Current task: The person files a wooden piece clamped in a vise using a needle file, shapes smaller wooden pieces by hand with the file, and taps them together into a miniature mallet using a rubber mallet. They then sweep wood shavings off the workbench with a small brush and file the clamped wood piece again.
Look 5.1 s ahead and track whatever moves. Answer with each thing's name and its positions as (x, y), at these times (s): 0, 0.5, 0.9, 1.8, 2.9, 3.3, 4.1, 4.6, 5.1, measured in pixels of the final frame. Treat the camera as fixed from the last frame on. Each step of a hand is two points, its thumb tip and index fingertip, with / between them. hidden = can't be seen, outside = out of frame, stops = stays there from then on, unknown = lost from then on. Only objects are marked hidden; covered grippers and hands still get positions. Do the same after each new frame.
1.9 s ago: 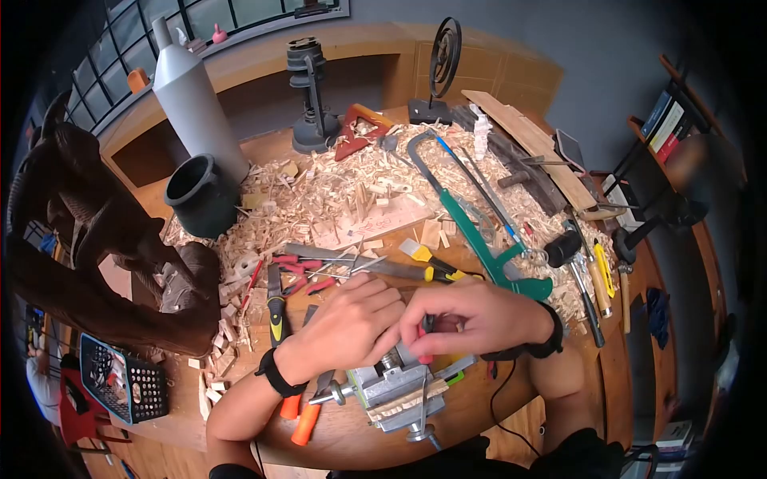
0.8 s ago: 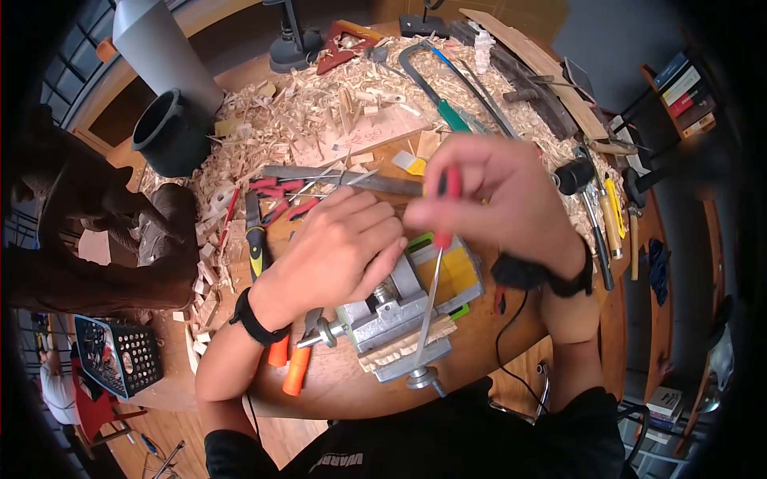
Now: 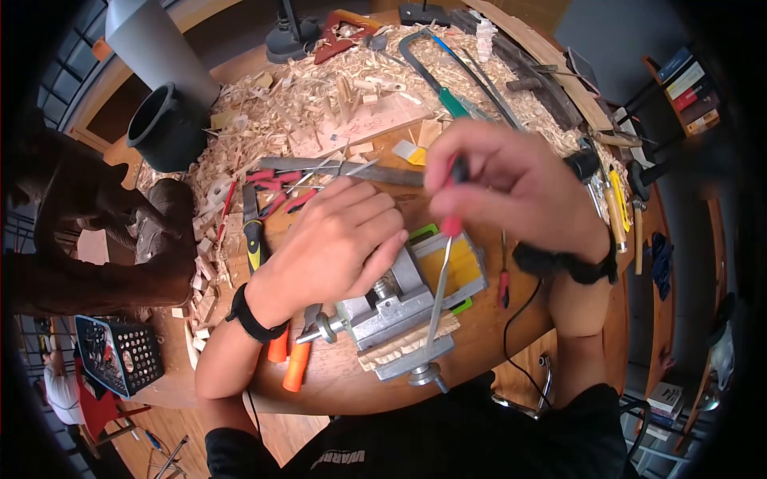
red-handled needle file: (448, 249) (448, 257) (424, 290) (438, 254) (453, 252) (435, 303) (440, 297) (429, 303) (443, 282)
right hand: (431, 206)/(435, 187) (434, 223)/(436, 208) (408, 259)/(404, 230) (424, 217)/(420, 185) (457, 223)/(447, 208) (442, 277)/(435, 269) (455, 268)/(444, 270) (447, 272)/(446, 278) (462, 244)/(462, 247)

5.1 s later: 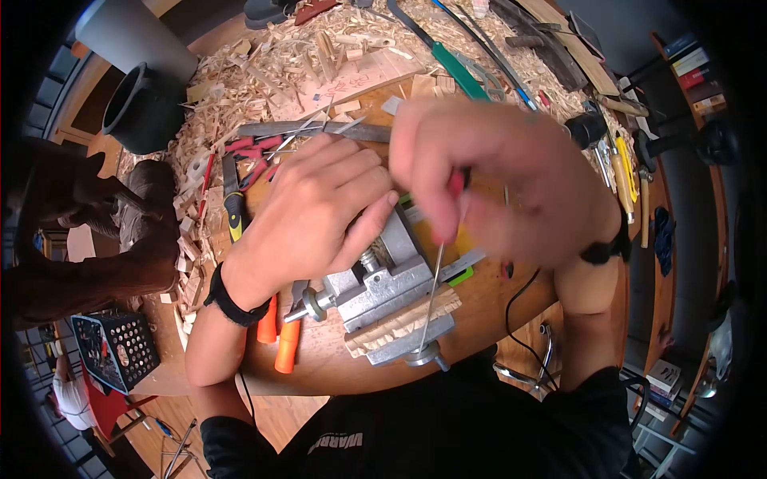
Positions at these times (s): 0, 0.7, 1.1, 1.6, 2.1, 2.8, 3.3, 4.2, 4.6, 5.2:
red-handled needle file: (440, 255) (449, 223) (438, 240) (522, 109) (509, 59) (426, 146) (419, 175) (420, 193) (404, 189) (404, 186)
metal bench vise with yellow cover: (394, 281) (396, 279) (396, 280) (396, 277) (391, 273) (353, 193) (359, 178) stops
notched wooden strip: (403, 321) (403, 321) (402, 322) (403, 322) (401, 308) (376, 190) (381, 182) (383, 191) stops
left hand: (386, 203)/(375, 196) (386, 200)/(375, 193) (388, 201)/(376, 194) (386, 199)/(374, 194) (380, 181)/(362, 180) (290, 96)/(276, 129) (344, 201)/(307, 144) (362, 237)/(317, 134) unknown
right hand: (464, 208)/(464, 211) (467, 161)/(470, 167) (444, 188)/(464, 211) (576, 80)/(561, 73) (568, 88)/(510, 71) (456, 181)/(450, 154) (453, 210)/(430, 170) (459, 240)/(432, 191) (462, 222)/(428, 194) (465, 220)/(426, 194)

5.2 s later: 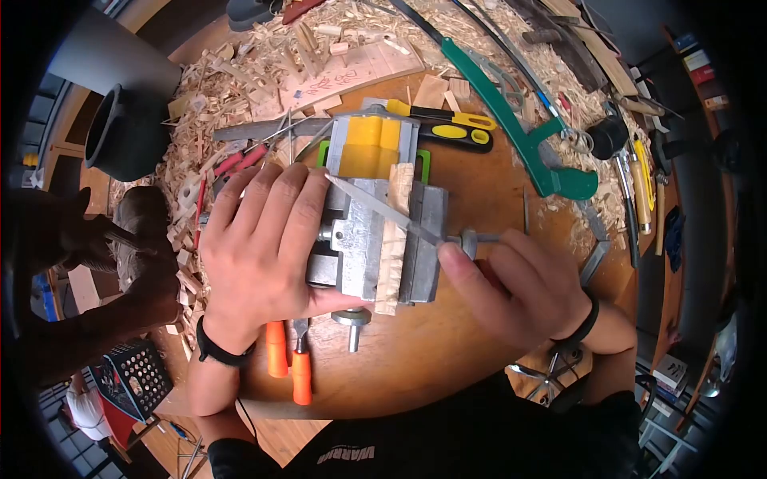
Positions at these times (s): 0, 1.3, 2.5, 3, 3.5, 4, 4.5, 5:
red-handled needle file: (419, 232) (459, 256) (438, 233) (453, 248) (443, 241) (439, 241) (457, 257) (446, 234)
right hand: (487, 266)/(447, 250) (497, 275)/(469, 267) (494, 296)/(465, 255) (488, 295)/(454, 266) (501, 292)/(472, 276) (494, 282)/(463, 278) (495, 292)/(465, 270) (499, 296)/(468, 259)

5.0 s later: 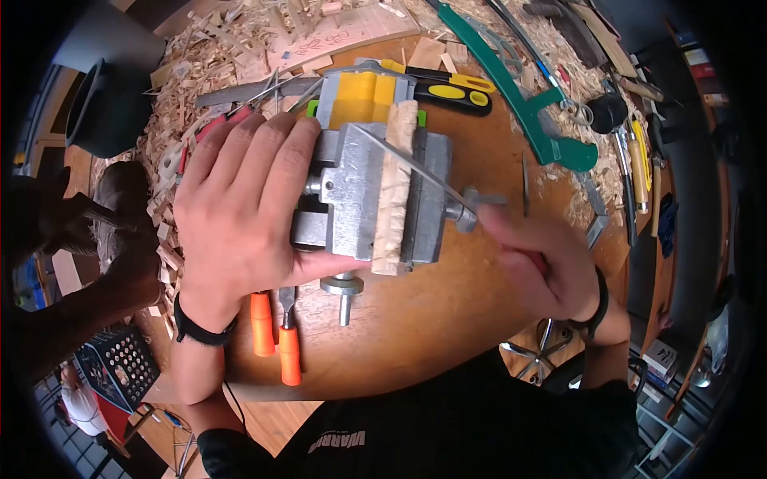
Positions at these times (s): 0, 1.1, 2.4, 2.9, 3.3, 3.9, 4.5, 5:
red-handled needle file: (448, 190) (448, 194) (451, 187) (455, 194) (459, 203) (438, 178) (457, 211) (442, 198)
notched wooden strip: (394, 188) (388, 190) (392, 188) (393, 190) (390, 188) (391, 186) (381, 191) (375, 189)
right hand: (505, 261)/(474, 218) (493, 262)/(471, 197) (513, 246)/(473, 200) (512, 258)/(476, 223) (505, 271)/(473, 222) (492, 252)/(452, 189) (504, 266)/(472, 221) (496, 254)/(460, 211)

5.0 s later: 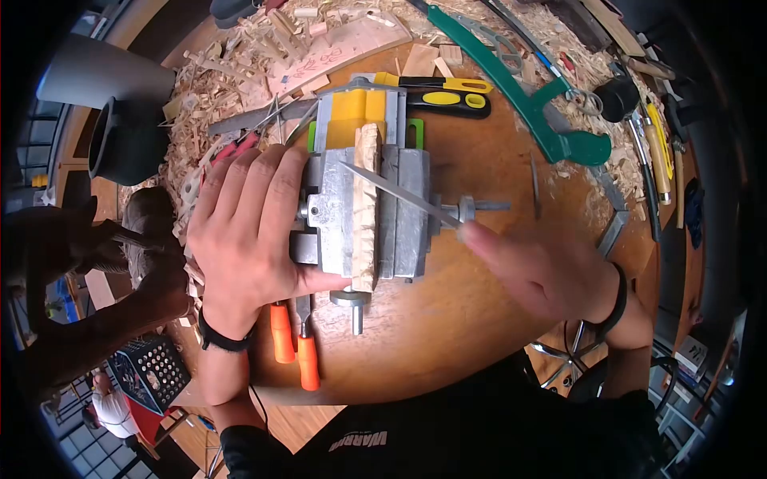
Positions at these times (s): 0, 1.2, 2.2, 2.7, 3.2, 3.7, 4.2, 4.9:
red-handled needle file: (434, 211) (422, 201) (427, 204) (536, 75) (460, 168) (421, 211) (430, 179) (453, 198)
notched wooden strip: (364, 208) (376, 205) (379, 205) (380, 207) (359, 219) stops
right hand: (496, 264)/(449, 223) (486, 259)/(453, 234) (492, 251)/(444, 230) (580, 182)/(566, 115) (529, 204)/(500, 167) (494, 228)/(466, 203) (496, 218)/(471, 189) (511, 235)/(492, 187)

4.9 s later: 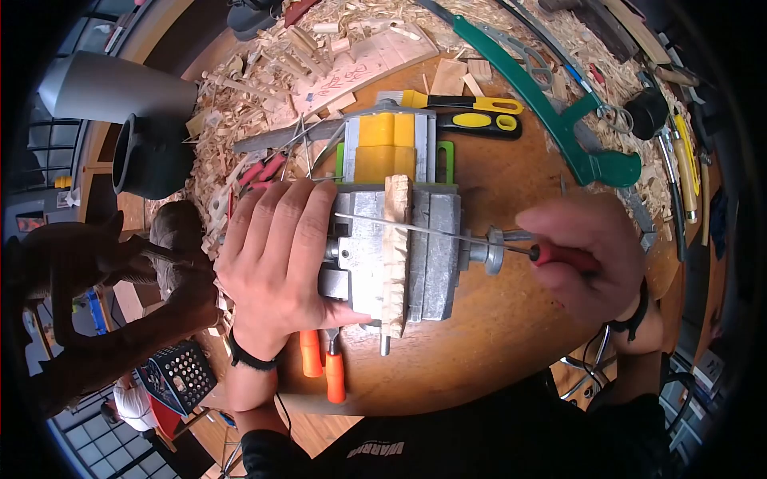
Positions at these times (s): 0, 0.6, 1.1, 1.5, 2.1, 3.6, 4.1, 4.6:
red-handled needle file: (482, 242) (481, 244) (476, 244) (477, 245) (468, 241) (471, 236) (469, 250) (476, 238)
right hand: (537, 279)/(521, 234) (535, 276)/(516, 235) (532, 264)/(505, 231) (531, 265)/(506, 227) (527, 257)/(503, 238) (512, 254)/(493, 234) (517, 261)/(497, 245) (519, 255)/(496, 237)

